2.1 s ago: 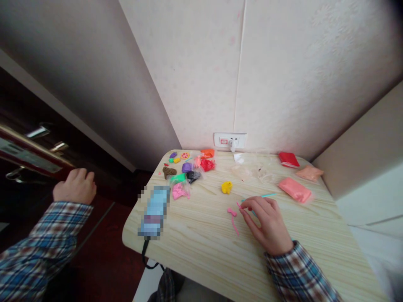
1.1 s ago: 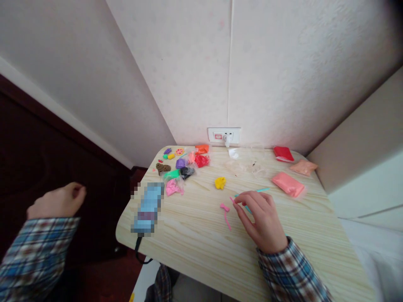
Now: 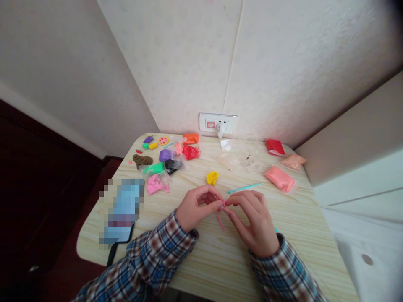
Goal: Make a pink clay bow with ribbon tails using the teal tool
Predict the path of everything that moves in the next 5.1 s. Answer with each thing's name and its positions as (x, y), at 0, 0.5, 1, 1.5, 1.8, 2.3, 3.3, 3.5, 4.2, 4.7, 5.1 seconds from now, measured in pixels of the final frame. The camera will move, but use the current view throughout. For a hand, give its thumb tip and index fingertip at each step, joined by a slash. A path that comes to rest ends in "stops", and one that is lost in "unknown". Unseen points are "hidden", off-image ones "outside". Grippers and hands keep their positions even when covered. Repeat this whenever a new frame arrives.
left hand: (228, 203)/(222, 202) (231, 210)/(222, 207) (232, 213)/(226, 212) (232, 211)/(228, 213) (231, 209)/(226, 212) (230, 214)/(227, 209) (229, 209)/(226, 206) (229, 208)/(226, 206) (225, 202)/(222, 199) stops

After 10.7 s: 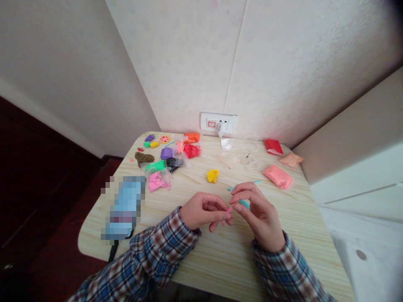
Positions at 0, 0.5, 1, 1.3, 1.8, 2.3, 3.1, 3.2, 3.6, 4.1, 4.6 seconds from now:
left hand: (236, 218)/(231, 217) (236, 213)/(230, 214) (236, 213)/(230, 214) (236, 214)/(232, 213) (234, 211)/(231, 213) (234, 210)/(231, 215) (230, 212)/(229, 221) (230, 212)/(228, 222) (231, 212)/(229, 221) stops

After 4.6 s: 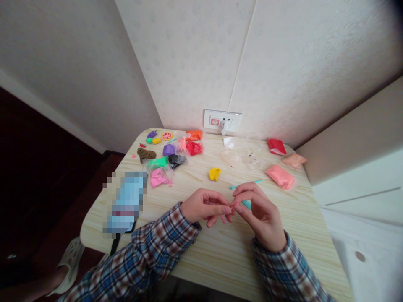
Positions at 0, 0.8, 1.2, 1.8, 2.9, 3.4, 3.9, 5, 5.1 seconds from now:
left hand: (236, 212)/(232, 213) (237, 209)/(231, 212) (237, 207)/(231, 211) (237, 208)/(233, 209) (234, 208)/(233, 210) (237, 205)/(231, 209) (237, 207)/(232, 209) (237, 213)/(230, 201) (234, 209)/(229, 202)
right hand: (234, 207)/(232, 206) (234, 205)/(232, 205) (234, 204)/(233, 204) (236, 201)/(235, 202) (237, 200)/(237, 200) (234, 204)/(232, 201) (234, 205)/(232, 202) (240, 200)/(238, 200) (241, 199)/(239, 199)

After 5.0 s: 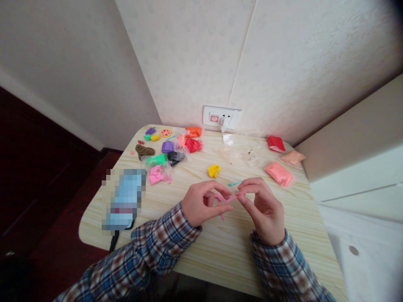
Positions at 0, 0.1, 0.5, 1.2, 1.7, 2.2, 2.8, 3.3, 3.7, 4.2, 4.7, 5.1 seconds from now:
thin pink clay strip: (234, 198) (234, 197) (233, 197) (234, 197) (234, 197) (234, 197) (233, 199) (232, 199) (233, 199) (232, 198) (219, 190) (239, 209)
teal plastic clay knife: (247, 201) (247, 201) (247, 201) (247, 201) (247, 201) (247, 201) (247, 201) (247, 201) (247, 201) (247, 201) (247, 201) (264, 206)
left hand: (236, 209)/(229, 197) (233, 206)/(228, 198) (230, 200)/(226, 202) (231, 201)/(228, 201) (233, 204)/(229, 200) (232, 202)/(228, 203) (233, 203)/(230, 204) (234, 206)/(232, 204) (234, 205)/(231, 205) (233, 202)/(228, 204) (217, 192)/(217, 194) (239, 210)/(236, 211)
right hand: (239, 197)/(237, 196) (240, 196)/(238, 195) (240, 195)/(239, 195) (238, 197)/(237, 196) (237, 198)/(237, 197) (234, 199)/(232, 198) (234, 199)/(234, 199) (232, 201)/(229, 198) (233, 199)/(232, 200) (233, 198)/(233, 198) (252, 206)/(253, 200) (263, 212)/(264, 210)

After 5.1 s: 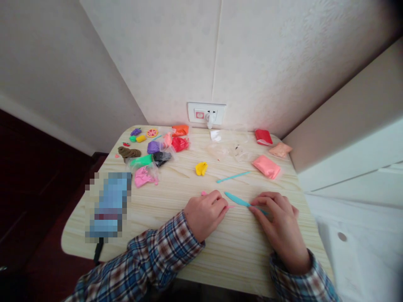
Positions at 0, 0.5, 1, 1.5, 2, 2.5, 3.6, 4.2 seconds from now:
thin pink clay strip: (227, 206) (228, 204) (224, 202) (222, 201) (220, 201) (223, 202) (225, 202) (227, 204)
teal plastic clay knife: (244, 203) (256, 194) (239, 198) (234, 199) (238, 201) (241, 203) (242, 203) (246, 204)
left hand: (227, 208)/(225, 209) (225, 201)/(225, 201) (214, 211)/(218, 209) (217, 216)/(220, 206) (216, 213)/(219, 205) (218, 216)/(222, 203) stops
right hand: (251, 207)/(252, 205) (262, 200)/(260, 198) (245, 203)/(239, 201) (240, 204)/(235, 206) (244, 205)/(240, 207) (249, 207)/(245, 206) (251, 207)/(247, 208) (253, 208)/(250, 209)

